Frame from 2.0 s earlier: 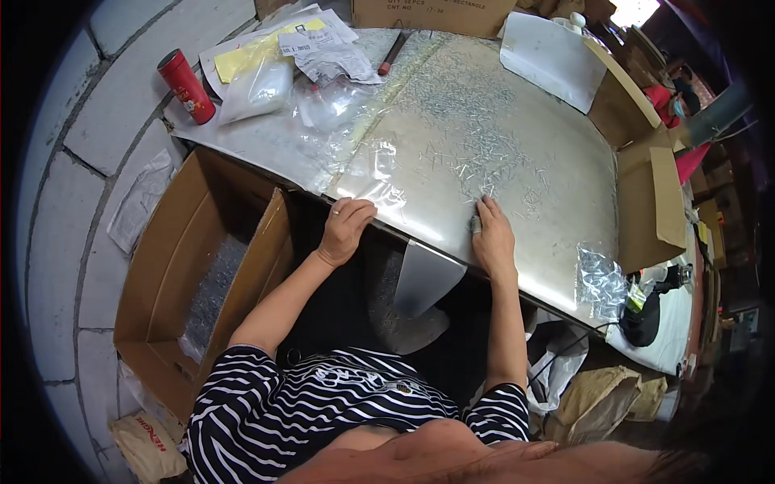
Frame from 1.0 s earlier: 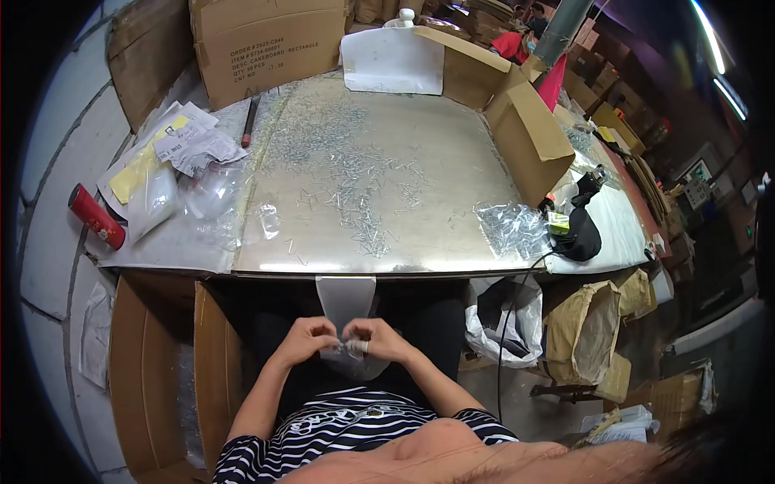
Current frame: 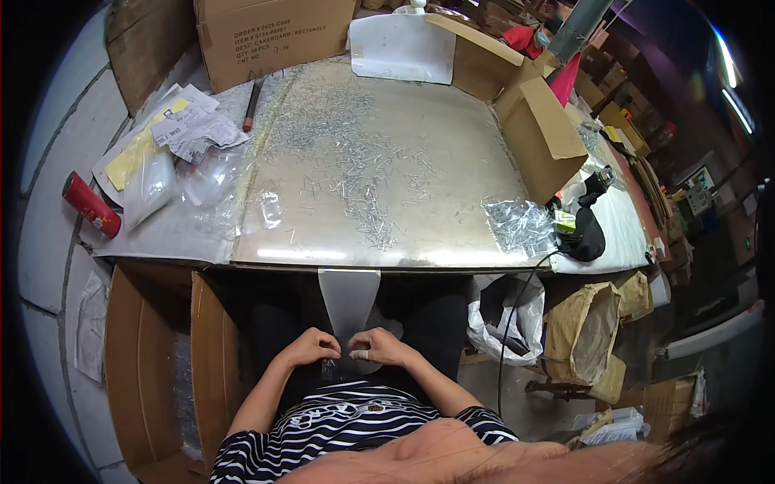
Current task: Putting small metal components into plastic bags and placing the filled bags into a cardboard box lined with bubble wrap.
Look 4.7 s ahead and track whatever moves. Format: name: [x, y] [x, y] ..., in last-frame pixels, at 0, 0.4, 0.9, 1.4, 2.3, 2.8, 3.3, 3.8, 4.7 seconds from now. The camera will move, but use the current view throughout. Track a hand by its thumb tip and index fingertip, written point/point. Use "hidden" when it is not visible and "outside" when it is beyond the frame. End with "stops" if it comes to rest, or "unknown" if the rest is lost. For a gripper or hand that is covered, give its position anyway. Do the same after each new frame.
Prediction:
small clear plastic bag: [343, 367] [348, 352] [353, 334] [349, 345] [351, 344] [349, 350] [345, 357] [441, 257] hidden
pile of small metal screws: [366, 194] [366, 194] [367, 186] [353, 216] [353, 165] [353, 165] [353, 165] [353, 165] [361, 163]
left hand: [339, 358]/[340, 356] [336, 347]/[329, 344] [339, 319]/[336, 311] [311, 314]/[339, 327] [343, 357]/[354, 335] [352, 355]/[355, 335] [344, 336]/[358, 344] [301, 303]/[314, 298] [284, 251]/[263, 225]
right hand: [353, 359]/[353, 353] [361, 343]/[362, 340] [374, 217]/[373, 195] [356, 269]/[355, 246] [370, 300]/[357, 284] [364, 347]/[346, 336] [365, 326]/[360, 314] [449, 254]/[451, 253] [365, 201]/[354, 187]

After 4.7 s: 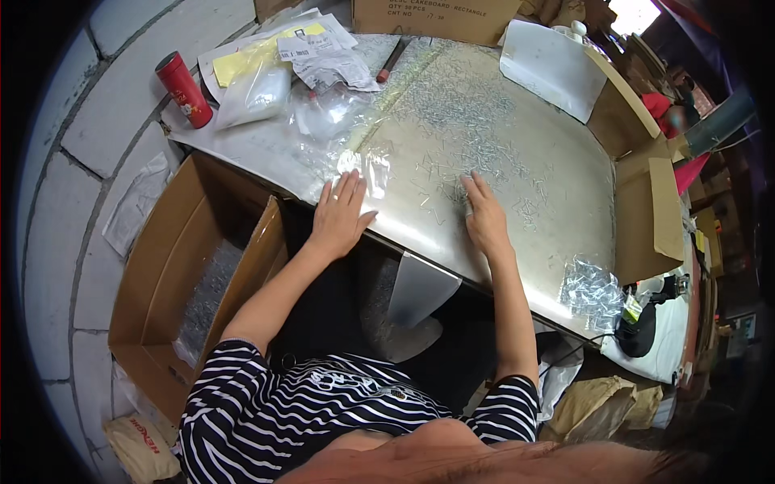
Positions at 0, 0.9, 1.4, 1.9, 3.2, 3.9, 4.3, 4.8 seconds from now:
small clear plastic bag: [351, 169] [392, 321] [391, 329] [401, 320] [402, 323] [389, 326] [400, 317] [401, 317]
pile of small metal screws: [482, 163] [475, 203] [475, 203] [485, 181] stops
left hand: [374, 215]/[364, 182] [392, 304]/[390, 299] [382, 318]/[381, 306] [392, 305]/[392, 297] [389, 321]/[411, 321] [386, 334]/[393, 329] [387, 332]/[393, 328] [384, 319]/[401, 320]
right hand: [473, 203]/[468, 184] [404, 317]/[408, 290] [434, 315]/[433, 307] [474, 217]/[481, 197] [434, 332]/[427, 313] [393, 327]/[393, 313] [420, 308]/[419, 301] [431, 286]/[433, 278]

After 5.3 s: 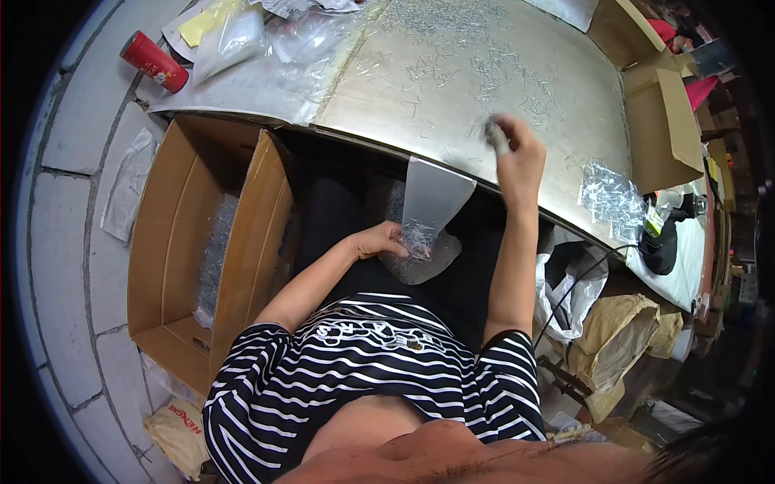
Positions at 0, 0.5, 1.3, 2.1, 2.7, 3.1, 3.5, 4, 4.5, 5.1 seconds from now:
small clear plastic bag: [417, 240] [409, 249] [416, 258] [588, 183] hidden hidden hidden hidden hidden hidden
small clear plastic bag: hidden hidden hidden hidden hidden [349, 82] [341, 102] [414, 199] [407, 252] [412, 247]
pile of small metal screws: [490, 75] [490, 75] [490, 75] [490, 75] [470, 46] [484, 77] [490, 119] [483, 123] [483, 123] [461, 130]
left hand: [404, 259]/[421, 242] [411, 260]/[420, 245] [420, 233]/[433, 242] [414, 224]/[424, 218] [391, 89]/[370, 58] [375, 106]/[361, 83] [362, 139]/[362, 116] [405, 187]/[404, 186] [397, 241]/[390, 234] [404, 209]/[418, 223]
right hand: [490, 130]/[493, 119] [427, 247]/[415, 230] [430, 254]/[427, 245] [575, 198]/[583, 174] [483, 83]/[495, 64] [484, 114]/[494, 91] [492, 133]/[499, 119] [420, 191]/[429, 162] [427, 243]/[431, 233] [455, 159]/[458, 124]

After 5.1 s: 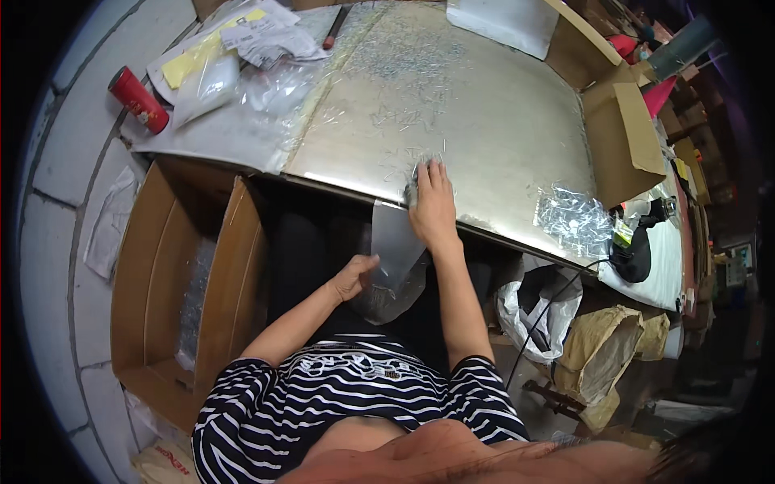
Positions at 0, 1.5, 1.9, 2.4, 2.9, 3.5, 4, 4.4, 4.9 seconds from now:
small clear plastic bag: [385, 286] [409, 263] [516, 200] hidden hidden hidden hidden hidden hidden
small clear plastic bag: hidden hidden hidden hidden [316, 149] [375, 263] [390, 286] [393, 274] [390, 289]
pile of small metal screws: [424, 169] [409, 64] [409, 64] [409, 64] [430, 126] [437, 165] [437, 165] [419, 140] [406, 56]
left hand: [375, 249]/[389, 262] [369, 254]/[387, 246] [365, 265]/[381, 267] [334, 145]/[323, 123] [343, 183]/[336, 156] [374, 244]/[370, 243] [374, 280]/[370, 266] [376, 251]/[386, 253] [369, 250]/[397, 265]
right hand: [421, 198]/[422, 164] [428, 258]/[428, 255] [536, 208]/[534, 203] [404, 177]/[401, 154] [434, 154]/[430, 131] [383, 253]/[383, 234] [422, 265]/[420, 260] [406, 154]/[412, 132] [433, 253]/[426, 236]

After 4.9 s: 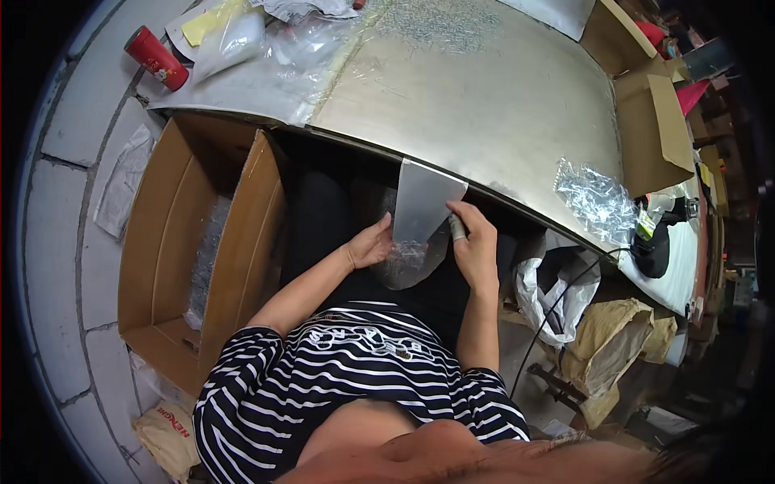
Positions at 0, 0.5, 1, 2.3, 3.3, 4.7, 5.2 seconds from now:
small clear plastic bag: [409, 254] [400, 268] [570, 182] hidden hidden hidden hidden
small clear plastic bag: hidden hidden hidden [331, 91] [404, 207] [411, 242] [409, 242]
pile of small metal screws: [442, 24] [442, 24] [442, 24] [472, 91] [457, 118] [442, 114] [433, 73]
left hand: [390, 212]/[418, 230] [397, 256]/[404, 256] [376, 132]/[379, 121] [354, 117]/[347, 95] [401, 188]/[405, 187] [399, 210]/[417, 222] [399, 236]/[420, 234]
right hand: [457, 219]/[452, 201] [408, 254]/[406, 237] [568, 188]/[578, 185] [474, 117]/[488, 91] [417, 192]/[423, 169] [441, 153]/[449, 127] [451, 237]/[446, 216]

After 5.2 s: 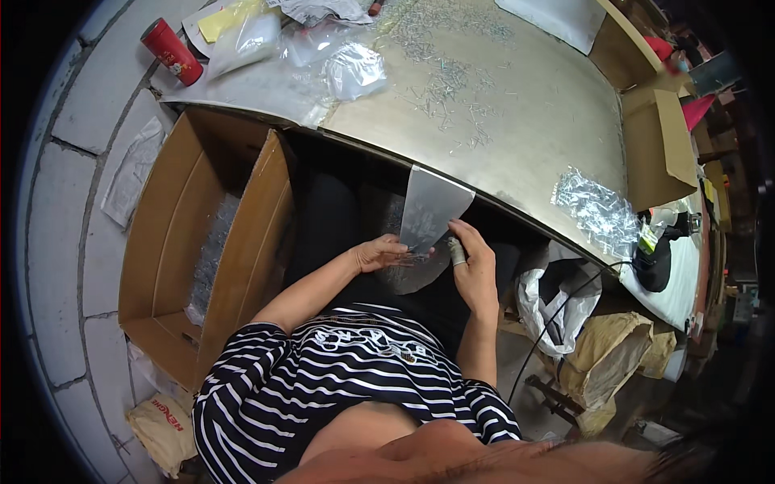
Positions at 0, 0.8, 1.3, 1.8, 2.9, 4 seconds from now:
small clear plastic bag: [415, 248] [438, 214] hidden hidden hidden hidden
small clear plastic bag: hidden hidden [357, 106] [373, 134] [420, 242] [415, 247]
pile of small metal screws: [448, 91] [448, 91] [448, 91] [464, 105] [466, 140] [447, 154]
left hand: [405, 241]/[426, 241] [413, 212]/[424, 211] [387, 137]/[377, 106] [368, 139]/[368, 139] [412, 225]/[411, 209] [391, 213]/[423, 239]
right hand: [457, 244]/[453, 224] [468, 218]/[470, 215] [499, 153]/[513, 134] [452, 137]/[453, 117] [480, 153]/[481, 131] [442, 176]/[435, 154]

